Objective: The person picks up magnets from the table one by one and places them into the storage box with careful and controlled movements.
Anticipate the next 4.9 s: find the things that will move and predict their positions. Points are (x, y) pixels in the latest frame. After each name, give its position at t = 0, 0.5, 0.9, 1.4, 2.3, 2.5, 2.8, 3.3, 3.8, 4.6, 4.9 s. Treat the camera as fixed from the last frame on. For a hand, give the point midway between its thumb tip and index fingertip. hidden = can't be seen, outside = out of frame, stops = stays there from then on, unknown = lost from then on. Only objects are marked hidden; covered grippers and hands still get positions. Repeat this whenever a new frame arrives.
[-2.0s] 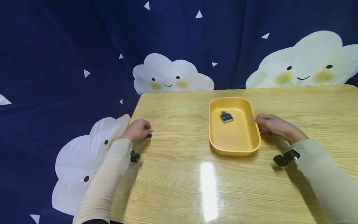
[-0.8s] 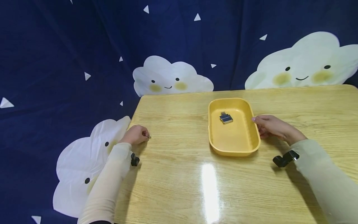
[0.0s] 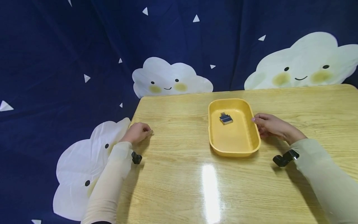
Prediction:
small dark rectangular magnet: (151, 132) (168, 123) (177, 119) (193, 112) (219, 107) (224, 105) (228, 102) (229, 107) hidden hidden hidden
left hand: (153, 133) (170, 124) (179, 120) (195, 114) (219, 108) (224, 106) (228, 103) (228, 108) (226, 113) stops

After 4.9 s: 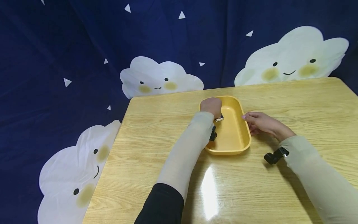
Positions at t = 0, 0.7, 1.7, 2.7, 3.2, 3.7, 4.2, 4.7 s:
yellow plastic storage box: (225, 126) (225, 126) (225, 126) (225, 126) (225, 126) (225, 125) (223, 123) (222, 119)
left hand: (218, 112) (222, 114) (220, 115) (192, 114) (188, 125) stops

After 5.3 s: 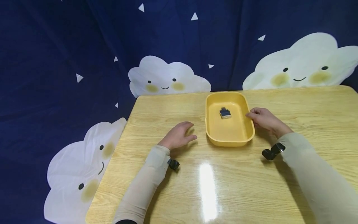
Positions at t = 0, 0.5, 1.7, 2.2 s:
yellow plastic storage box: (229, 119) (230, 113) (229, 107) (227, 105)
right hand: (249, 117) (249, 113) (247, 103) (246, 101)

